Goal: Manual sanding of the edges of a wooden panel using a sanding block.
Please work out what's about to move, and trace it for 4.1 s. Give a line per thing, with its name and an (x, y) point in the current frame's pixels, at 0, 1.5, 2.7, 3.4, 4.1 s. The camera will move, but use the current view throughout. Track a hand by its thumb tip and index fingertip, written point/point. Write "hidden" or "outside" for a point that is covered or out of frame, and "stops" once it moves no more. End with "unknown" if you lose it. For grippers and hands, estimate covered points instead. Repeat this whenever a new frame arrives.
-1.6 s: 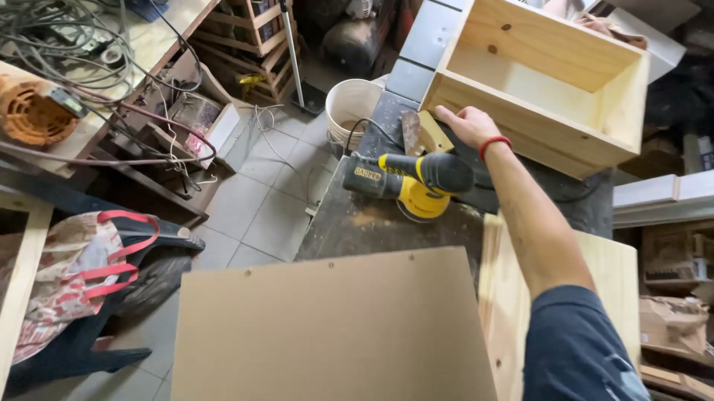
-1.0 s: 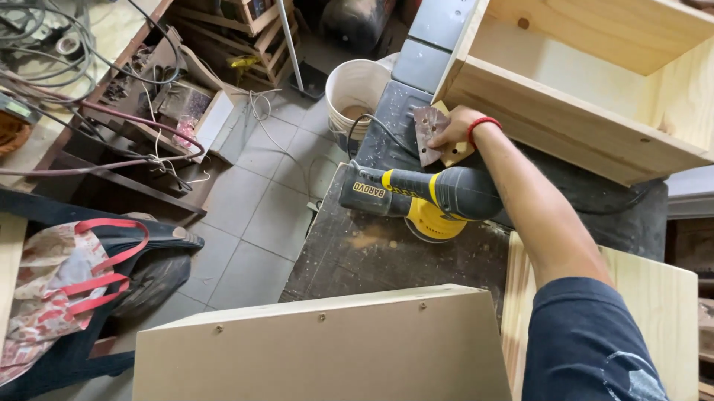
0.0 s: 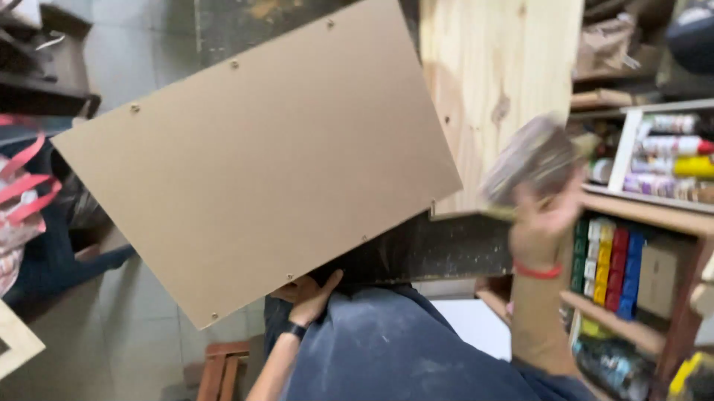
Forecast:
wooden sanding block with sandpaper: (533, 163) (452, 210) (501, 221) (436, 192) (443, 214)
wooden box with brown screwed-on panel: (259, 162) (256, 165) (253, 173) (258, 187) (255, 188)
left hand: (340, 277)/(297, 273) (314, 227)/(305, 178) (312, 226)/(302, 177) stops
right hand: (518, 179)/(577, 152) (450, 201)/(498, 180) (500, 220)/(554, 203) (437, 178)/(434, 181) (451, 215)/(449, 213)

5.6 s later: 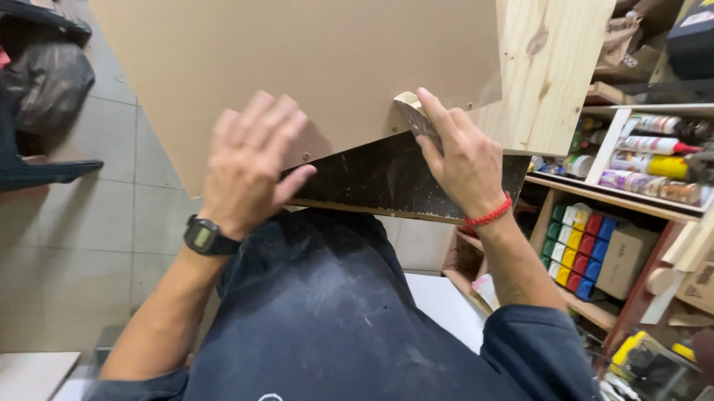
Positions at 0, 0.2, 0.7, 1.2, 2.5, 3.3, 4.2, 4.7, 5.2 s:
wooden sanding block with sandpaper: (419, 118) (387, 98) (393, 122) (385, 116) (426, 119) (406, 140) (546, 122) (374, 156) (292, 149)
wooden box with brown screwed-on panel: (299, 61) (280, 75) (255, 80) (258, 80) (300, 67) (300, 67) (300, 67) (300, 67) (248, 84)
left hand: (316, 171)/(306, 120) (306, 166)/(274, 95) (302, 165)/(268, 93) (302, 165)/(267, 94) (331, 254)/(333, 226) (336, 245)/(337, 213) (426, 247)/(427, 228) (325, 221)/(326, 207) (249, 188)/(219, 140)
right hand: (421, 135)/(424, 93) (400, 116)/(392, 79) (405, 132)/(390, 102) (396, 125)/(381, 96) (397, 150)/(397, 144) (406, 140)/(391, 140) (541, 121)/(570, 103) (377, 150)/(377, 108) (293, 138)/(272, 105)

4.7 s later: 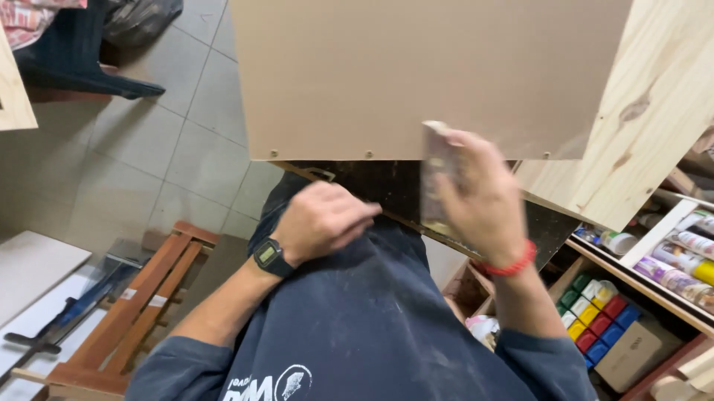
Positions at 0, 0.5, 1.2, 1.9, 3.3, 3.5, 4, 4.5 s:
wooden sanding block with sandpaper: (441, 176) (364, 144) (362, 133) (441, 194) (483, 147) (457, 128) (243, 144) (266, 142)
wooden box with brown screwed-on panel: (424, 67) (345, 70) (309, 73) (344, 56) stops
left hand: (369, 221)/(374, 208) (307, 166)/(298, 113) (282, 156)/(296, 108) (366, 199)/(374, 188) (374, 209)/(376, 135) (390, 270)/(396, 253) (262, 221)/(278, 196) (252, 219)/(259, 198)
right hand: (445, 171)/(463, 131) (369, 134)/(361, 97) (373, 123)/(372, 99) (450, 187)/(473, 156) (477, 151)/(488, 137) (451, 135)/(465, 117) (236, 140)/(246, 142) (250, 147)/(249, 147)

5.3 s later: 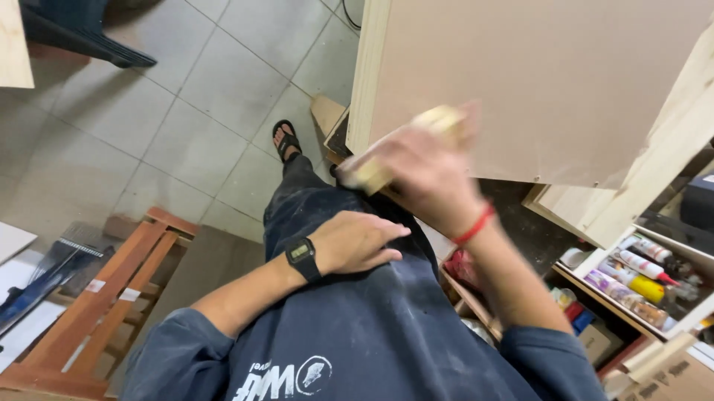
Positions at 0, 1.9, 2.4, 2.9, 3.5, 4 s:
wooden sanding block with sandpaper: (399, 148) (458, 176) (419, 179) (366, 185) (507, 232) (438, 188)
wooden box with brown screwed-on panel: (515, 80) (498, 113) (474, 119) (453, 124) (453, 112) (452, 99)
left hand: (400, 253)/(404, 233) (442, 53)/(428, 71) unknown
right hand: (388, 167)/(390, 151) (415, 186)/(413, 177) (381, 181)/(380, 185) (350, 191)/(339, 190) (509, 235)/(517, 232) (434, 173)/(430, 170)

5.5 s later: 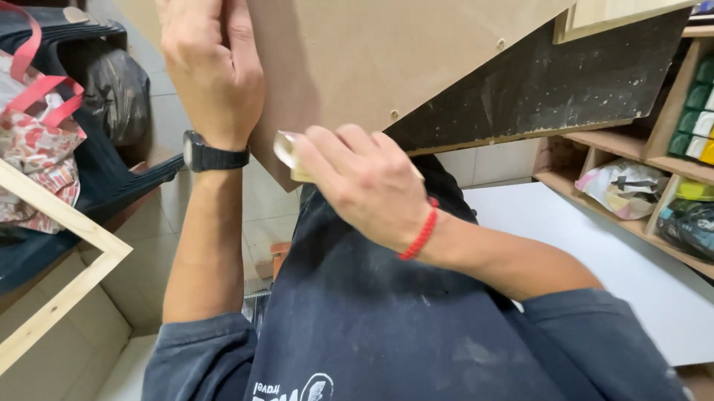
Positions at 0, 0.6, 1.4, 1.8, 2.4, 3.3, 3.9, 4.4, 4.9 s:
wooden sanding block with sandpaper: (324, 159) (329, 162) (542, 62) (440, 26) (432, 39) outside (710, 43) (536, 10) (578, 9)
wooden box with brown screwed-on panel: (329, 56) (324, 47) (330, 44) (325, 43) (319, 16) (321, 2) outside outside outside
left hand: outside/(234, 19) outside/(242, 2) outside (249, 5)/outside (275, 9)/outside (300, 20)/outside (499, 179)/(512, 132) (464, 20)/outside (482, 39)/outside
right hand: (304, 149)/(309, 147) (285, 161)/(292, 150) (528, 62)/(558, 15) (440, 61)/(442, 18) (439, 55)/(433, 21) (491, 39)/(483, 13) (698, 35)/outside (574, 7)/outside (585, 11)/(596, 8)

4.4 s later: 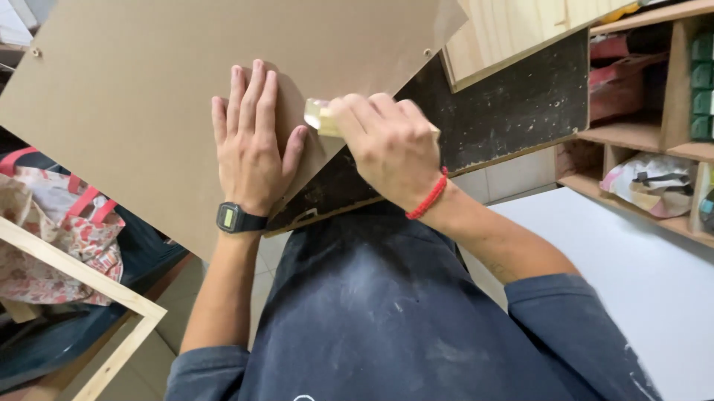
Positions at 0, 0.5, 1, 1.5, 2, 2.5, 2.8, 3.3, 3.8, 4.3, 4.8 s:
wooden sanding block with sandpaper: (332, 117) (377, 103) (355, 86) (592, 41) outside outside (507, 20) (542, 23) (509, 30) (489, 111) (572, 114)
wooden box with brown screwed-on panel: (223, 78) (225, 76) (219, 74) (229, 63) (236, 51) (220, 68) (219, 74) (221, 83) (218, 85) (211, 81) (204, 83)
left hand: (304, 123)/(270, 72) (324, 133)/(266, 68) (328, 136)/(269, 69) (444, 137)/(441, 60) (427, 107)/(424, 78) (392, 104)/(359, 18) (390, 105)/(357, 16) (391, 104)/(357, 17) (391, 103)/(357, 16) (408, 96)/(353, 10) (485, 131)/(502, 117)
right hand: (362, 108)/(348, 103) (387, 102)/(388, 101) (380, 81)/(383, 80) (584, 24)/(610, 33) outside outside (489, 15)/(515, 9) (514, 1)/(550, 6) (473, 8)/(525, 19) (480, 102)/(496, 93) (576, 95)/(595, 80)

